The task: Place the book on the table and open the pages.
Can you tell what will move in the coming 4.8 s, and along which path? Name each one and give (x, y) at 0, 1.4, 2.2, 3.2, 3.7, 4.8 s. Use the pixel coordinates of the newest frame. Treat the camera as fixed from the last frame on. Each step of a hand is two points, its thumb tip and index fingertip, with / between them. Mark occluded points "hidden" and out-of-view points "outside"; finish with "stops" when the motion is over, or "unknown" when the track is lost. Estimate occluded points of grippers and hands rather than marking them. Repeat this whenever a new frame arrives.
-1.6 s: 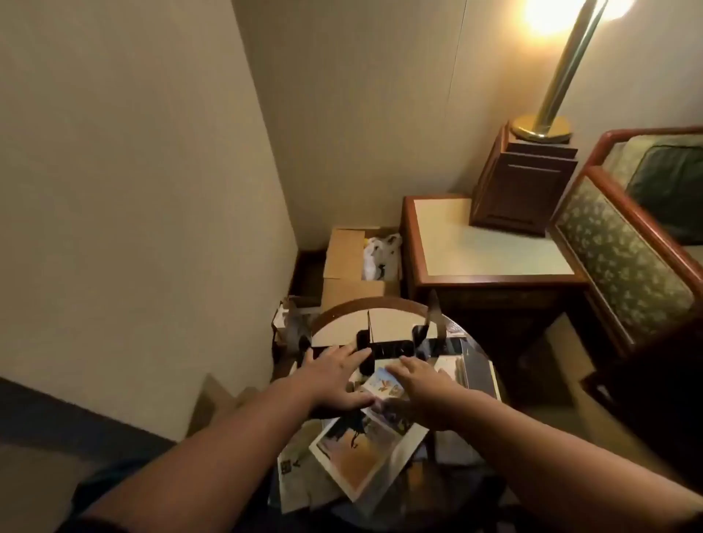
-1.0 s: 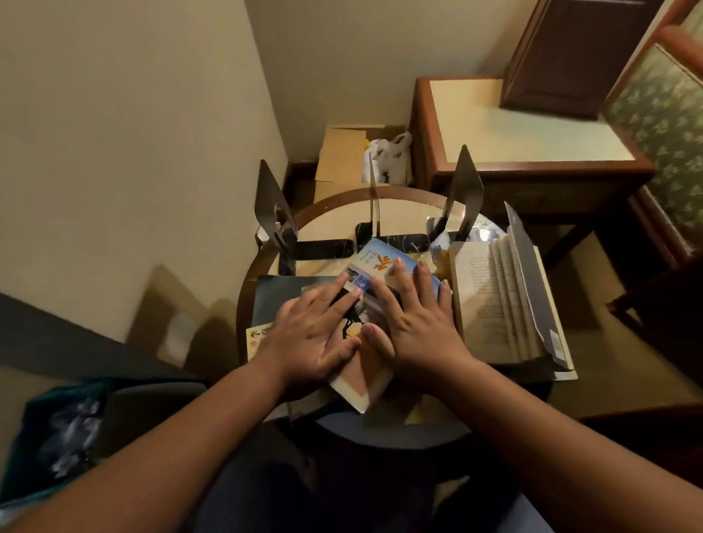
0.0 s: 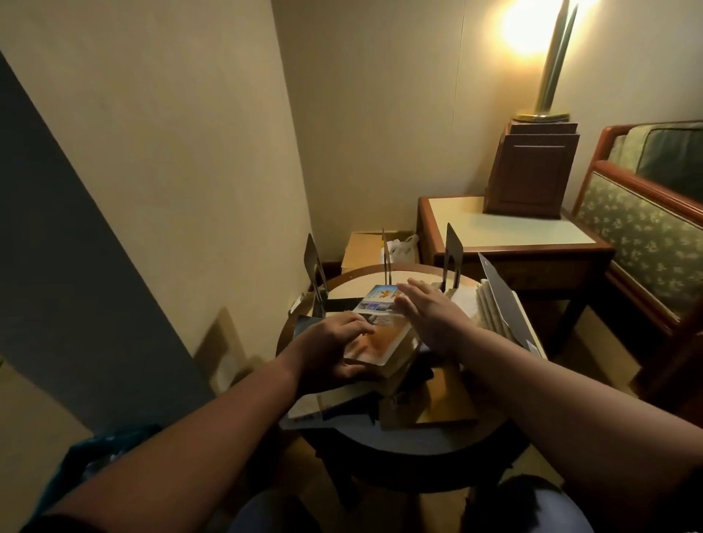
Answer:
paperback with blue and orange picture cover: (380, 327) (369, 324) (368, 329) (354, 341) (359, 343) (358, 348)
left hand: (374, 365)/(376, 325) (370, 348)/(360, 340) (357, 320)/(355, 301) (339, 346)/(320, 330) (306, 350)/(297, 298) (340, 354)/(332, 328)
right hand: (395, 298)/(397, 282) (379, 335)/(374, 318) (380, 338)/(381, 310) (372, 348)/(371, 313) (385, 350)/(380, 315) (356, 352)/(346, 324)

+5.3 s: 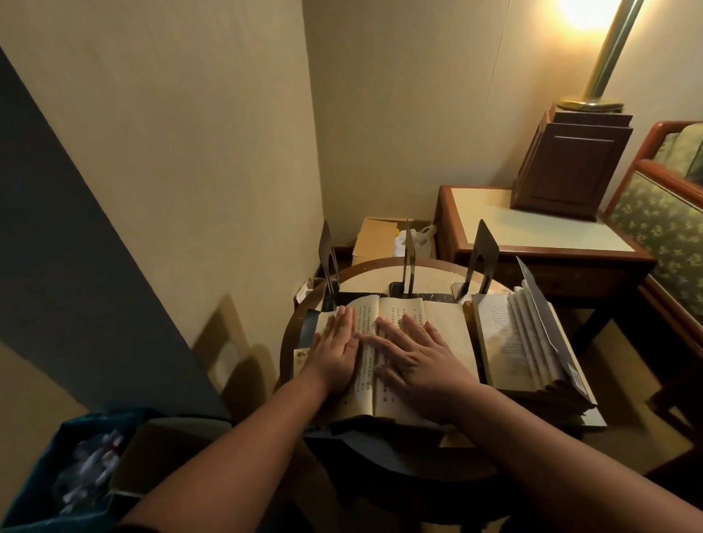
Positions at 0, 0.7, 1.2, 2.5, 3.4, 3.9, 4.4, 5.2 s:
paperback with blue and orange picture cover: (378, 358) (378, 355) (380, 356) (393, 363) (381, 360) (392, 358) stops
left hand: (361, 330)/(350, 304) (357, 335)/(347, 309) (363, 354)/(348, 320) (407, 318)/(396, 306) (385, 364)/(361, 334) (340, 353)/(330, 296) (345, 365)/(348, 325) (358, 323)/(348, 298)
right hand: (375, 365)/(364, 328) (377, 361)/(365, 327) (381, 358)/(375, 319) (421, 313)/(415, 302) (385, 369)/(392, 323) (395, 370)/(401, 325) (378, 363)/(374, 322) (378, 364)/(367, 330)

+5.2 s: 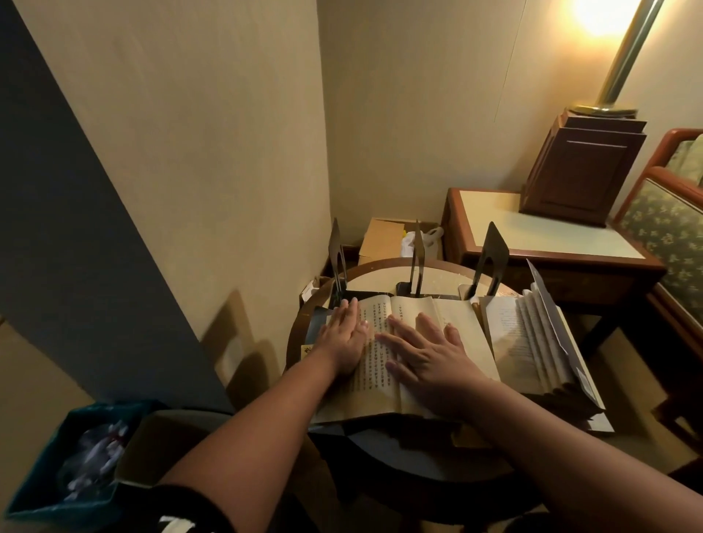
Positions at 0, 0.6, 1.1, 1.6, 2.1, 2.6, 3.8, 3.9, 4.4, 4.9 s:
left hand: (366, 320)/(357, 296) (364, 407)/(357, 358) (365, 323)/(360, 299) (373, 369)/(363, 328) (376, 385)/(364, 342) (373, 374)/(365, 338) (393, 371)/(368, 338) (384, 368)/(366, 327) (344, 374)/(323, 311) (354, 384)/(369, 334)
right hand: (385, 361)/(375, 328) (388, 360)/(377, 327) (389, 360)/(378, 326) (389, 360)/(379, 325) (397, 351)/(415, 311) (424, 328)/(436, 296) (394, 358)/(387, 321) (393, 359)/(387, 321) (397, 363)/(394, 326) (383, 353)/(377, 318)

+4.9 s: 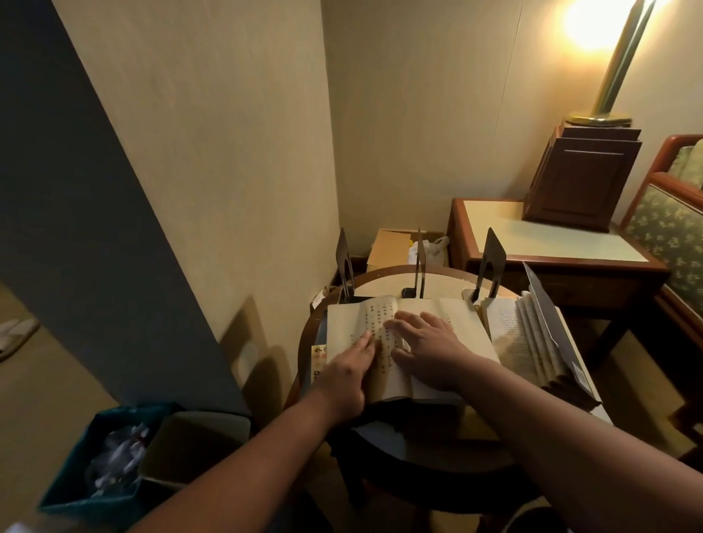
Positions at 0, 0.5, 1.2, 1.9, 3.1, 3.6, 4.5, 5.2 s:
paperback with blue and orange picture cover: (403, 349) (402, 348) (404, 348) (408, 348) (397, 337) (440, 334) (393, 350) (381, 345)
left hand: (361, 378)/(374, 332) (367, 334)/(354, 313) (378, 383)/(360, 345) (372, 308)/(356, 306) (335, 262)/(361, 276) (409, 308)/(406, 292) (363, 340)/(353, 325) (356, 325)/(356, 304)
right hand: (387, 349)/(382, 318) (387, 349)/(380, 315) (390, 348)/(383, 315) (391, 346)/(386, 314) (358, 269)/(370, 264) (454, 294)/(443, 272) (372, 349)/(389, 310) (373, 346)/(367, 305)

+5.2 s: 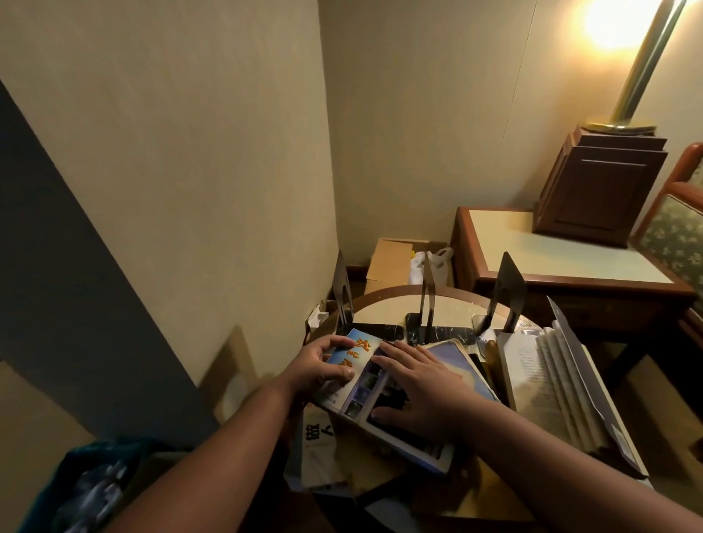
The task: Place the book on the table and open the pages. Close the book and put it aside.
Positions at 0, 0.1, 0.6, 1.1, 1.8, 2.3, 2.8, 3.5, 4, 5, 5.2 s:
paperback with blue and orange picture cover: (384, 401) (385, 397) (441, 508) (397, 298) (397, 296) (418, 301) (452, 354) stops
dark gray paperback with barcode: (569, 387) (569, 387) (569, 387) (569, 387) (569, 387) (569, 387) (569, 387) (562, 399) (558, 397) (543, 375) (534, 344)
left hand: (356, 374)/(355, 346) (355, 371)/(353, 342) (335, 311)/(337, 284) (347, 242)/(347, 217) (357, 277)/(351, 256) (365, 280)/(361, 255) (422, 386)/(415, 359) (415, 388)/(405, 360) (414, 389)/(404, 362) (427, 378)/(415, 353) (465, 323)/(456, 296)
right hand: (376, 413)/(369, 350) (375, 412)/(370, 349) (403, 414)/(406, 346) (404, 421)/(402, 362) (403, 396)/(400, 346) (400, 394)/(399, 347) (438, 401)/(430, 367) (560, 370)/(577, 353) (546, 371)/(567, 341) (559, 341)/(572, 309) (565, 311)/(577, 277)

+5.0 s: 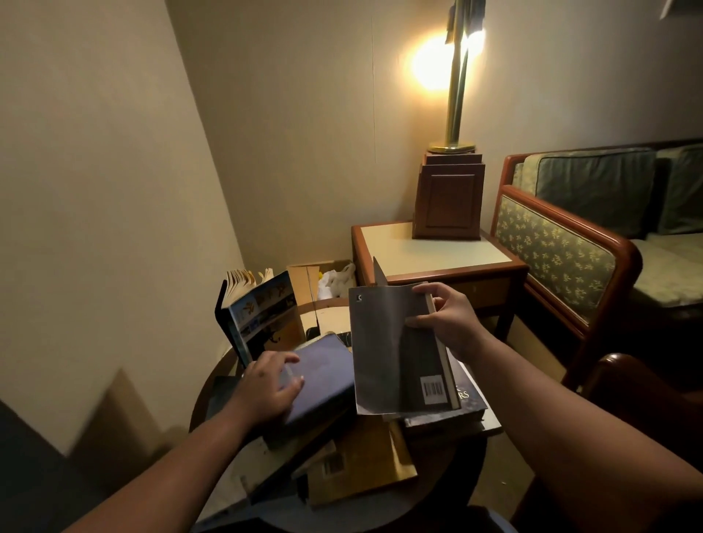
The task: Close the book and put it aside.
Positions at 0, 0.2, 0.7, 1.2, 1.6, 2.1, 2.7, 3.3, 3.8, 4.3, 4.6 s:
dark gray paperback with barcode: (401, 349) (381, 324) (280, 339) (267, 384) (266, 390) (293, 378) (291, 387) (287, 386) stops
left hand: (304, 376)/(299, 359) (318, 318)/(311, 297) (241, 315)/(232, 300) (216, 364)/(213, 353) (227, 324)/(240, 314) (269, 350)/(269, 336) (262, 380)/(253, 349) (262, 351)/(268, 338) (285, 353)/(288, 339) (259, 365)/(269, 349) (261, 377)/(268, 363)
right hand: (404, 318)/(412, 291) (395, 292)/(402, 264) (297, 309)/(309, 282) (274, 353)/(282, 333) (248, 311)/(261, 319) (330, 315)/(323, 300) (322, 369)/(323, 356) (315, 379)/(315, 362) (287, 355)/(297, 339) (300, 364)/(293, 347) (275, 388)/(290, 360)

